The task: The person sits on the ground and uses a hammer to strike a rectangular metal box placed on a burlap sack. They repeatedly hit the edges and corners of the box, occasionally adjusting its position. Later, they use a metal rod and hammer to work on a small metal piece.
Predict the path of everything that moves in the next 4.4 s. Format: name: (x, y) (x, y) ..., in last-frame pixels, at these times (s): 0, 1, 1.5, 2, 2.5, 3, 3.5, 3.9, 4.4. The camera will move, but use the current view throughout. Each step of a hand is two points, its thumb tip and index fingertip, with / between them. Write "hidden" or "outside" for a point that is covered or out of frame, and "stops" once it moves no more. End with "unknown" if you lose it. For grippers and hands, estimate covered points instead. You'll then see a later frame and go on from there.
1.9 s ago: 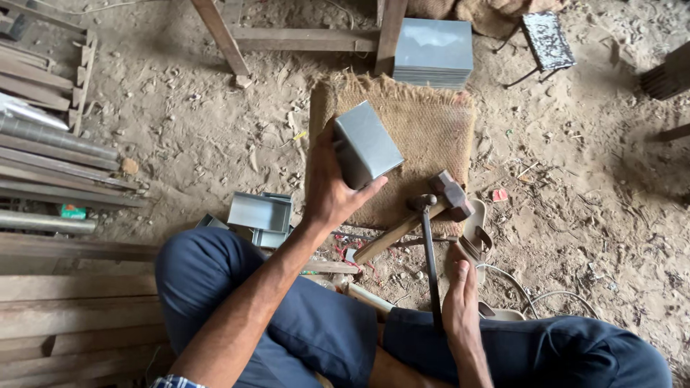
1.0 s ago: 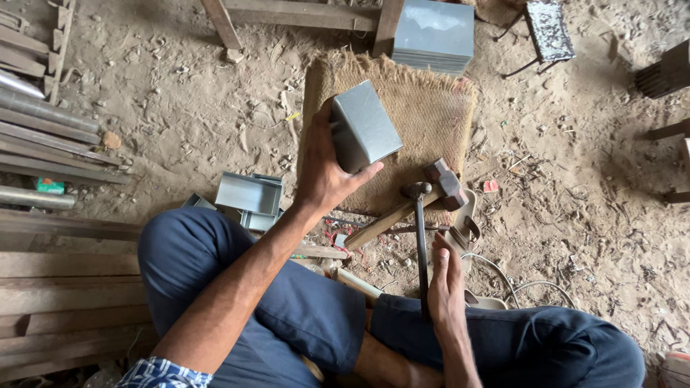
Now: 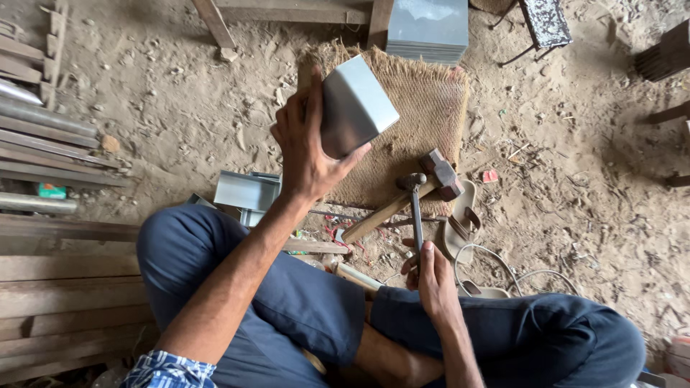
rectangular sheet-metal box: (357, 106) (348, 118) stops
wooden-handled sledgehammer: (409, 197) (408, 190) (407, 181) (411, 179) (407, 182) (412, 193) (403, 194) (401, 197) (424, 186)
metal-handled ball-peen hammer: (417, 226) (494, 226) (541, 224) (527, 219) (507, 218) (495, 219) (458, 219) (429, 214) (417, 209)
left hand: (370, 149)/(315, 81) (407, 181)/(407, 176) (412, 174)/(408, 179) (421, 171)/(417, 173) (420, 176)/(414, 177) (395, 187)/(389, 188) (362, 238)/(336, 238) (357, 225)/(333, 203) (425, 184)/(418, 154)
right hand: (430, 243)/(407, 242) (484, 261)/(491, 244) (518, 263)/(525, 240) (535, 261)/(514, 236) (526, 257)/(501, 233) (498, 253)/(492, 233) (455, 260)/(472, 233) (424, 260)/(438, 229) (412, 263)/(423, 221)

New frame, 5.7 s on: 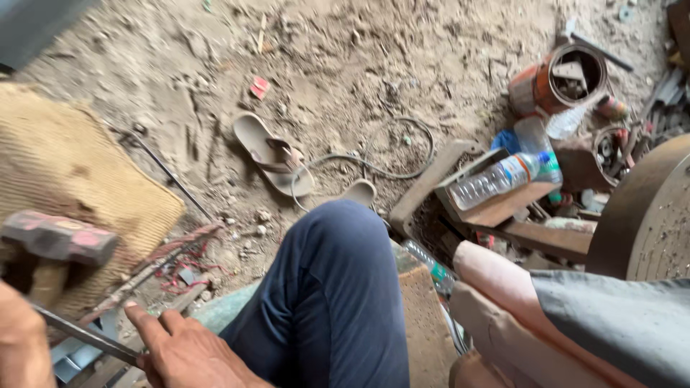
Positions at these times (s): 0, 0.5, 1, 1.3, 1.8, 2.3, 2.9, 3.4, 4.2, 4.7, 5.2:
wooden-handled sledgehammer: (46, 278) (46, 278) (46, 278) (46, 278) (46, 278) (46, 278) (46, 278) (76, 283) (75, 287) (79, 287) (111, 274)
metal-handled ball-peen hammer: (86, 335) (60, 333) (63, 332) (63, 331) (81, 327) (50, 338) (58, 340) (64, 334) (41, 385) (87, 321) (87, 330)
right hand: (146, 367)/(130, 306) outside/(114, 335) (114, 367)/(114, 362) (114, 364)/(125, 354) (114, 371)/(123, 349) (99, 381)/(108, 372) outside/(111, 358) outside/(127, 377) outside outside/(168, 383) outside/(171, 382)

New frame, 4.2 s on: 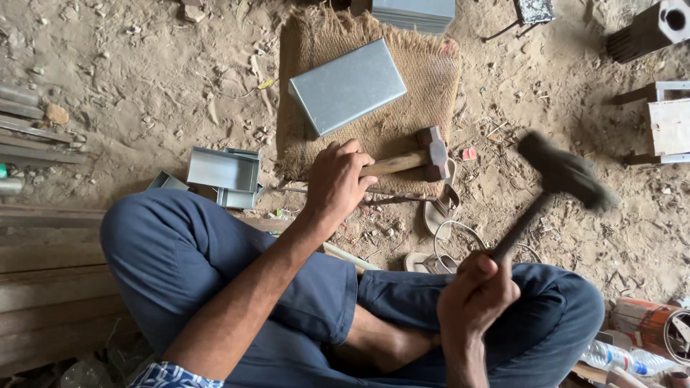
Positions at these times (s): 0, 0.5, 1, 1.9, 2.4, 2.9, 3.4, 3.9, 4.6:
wooden-handled sledgehammer: (399, 163) (397, 164) (405, 172) (429, 183) (426, 169) (429, 168) (418, 133) (406, 139) (394, 149)
metal-handled ball-peen hammer: (530, 213) (482, 196) (482, 201) (518, 202) outside (582, 233) (554, 237) (540, 235) (410, 206)
left hand: (375, 183)/(367, 163) (376, 184)/(367, 166) (386, 185)/(372, 161) (427, 196)/(418, 194) (421, 183)/(419, 185) (428, 171)/(417, 184) (415, 147)/(399, 136) (386, 156)/(394, 115) (346, 164)/(346, 145)
right hand: (478, 255)/(463, 267) (460, 241)/(452, 262) (465, 245)/(449, 262) (502, 267)/(487, 271) (553, 268)/(541, 273) (547, 280)/(537, 288) (535, 292)/(509, 301) (522, 286)/(498, 291) (416, 251)/(425, 231)

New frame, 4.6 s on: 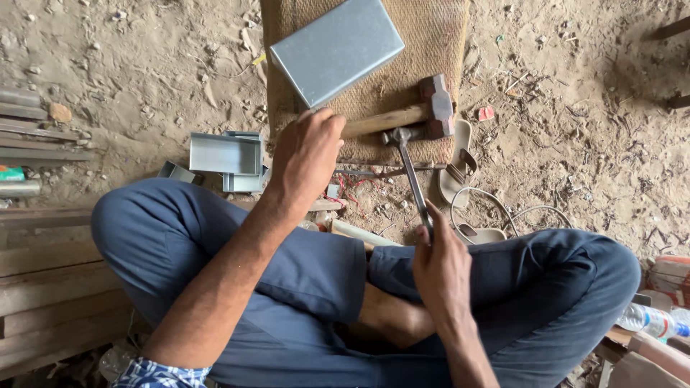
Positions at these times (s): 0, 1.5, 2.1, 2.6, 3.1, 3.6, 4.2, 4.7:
metal-handled ball-peen hammer: (413, 181) (407, 179) (412, 176) (406, 199) stops
left hand: (342, 140)/(340, 120) (384, 154)/(394, 105) (411, 127)/(395, 94) (451, 111)/(444, 57) (452, 109)/(441, 63) (449, 104)/(421, 67) (441, 100)/(419, 63) (439, 89)/(426, 65)
right hand: (422, 229)/(431, 207) (409, 226)/(418, 208) (416, 221)/(421, 208) outside (602, 201)/(605, 188) (602, 201)/(596, 192) (602, 207)/(597, 197) (645, 200)/(612, 188)

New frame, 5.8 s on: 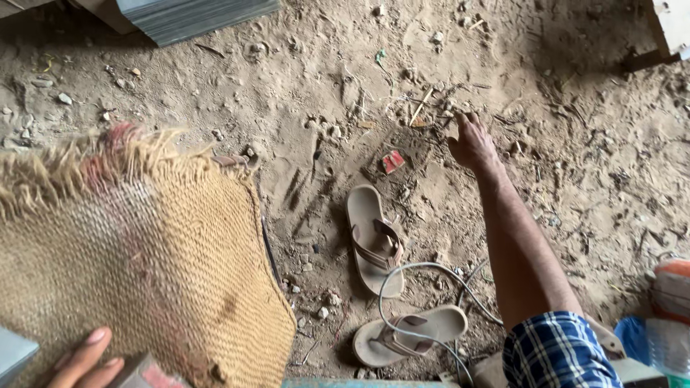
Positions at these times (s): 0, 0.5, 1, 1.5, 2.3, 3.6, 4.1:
small thin metal strip: hidden (452, 119) (452, 125) (465, 125) outside outside outside
left hand: (103, 372)/(106, 349) (116, 380)/(103, 357) (130, 379)/(123, 354) outside/(126, 360) outside outside outside
right hand: (453, 142)/(456, 111) (454, 135)/(454, 120) (452, 127)/(456, 133) (467, 128)/(467, 129) outside outside outside

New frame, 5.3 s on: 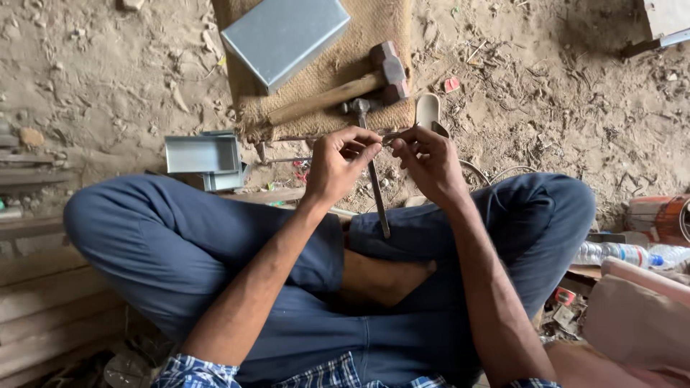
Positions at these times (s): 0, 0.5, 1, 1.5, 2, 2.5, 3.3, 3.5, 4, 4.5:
left hand: (378, 149)/(378, 142) (380, 146)/(379, 141) (379, 140)/(375, 145) (375, 137)/(369, 157) (364, 134)/(365, 147) (376, 140)/(374, 148) (382, 151)/(379, 148) stops

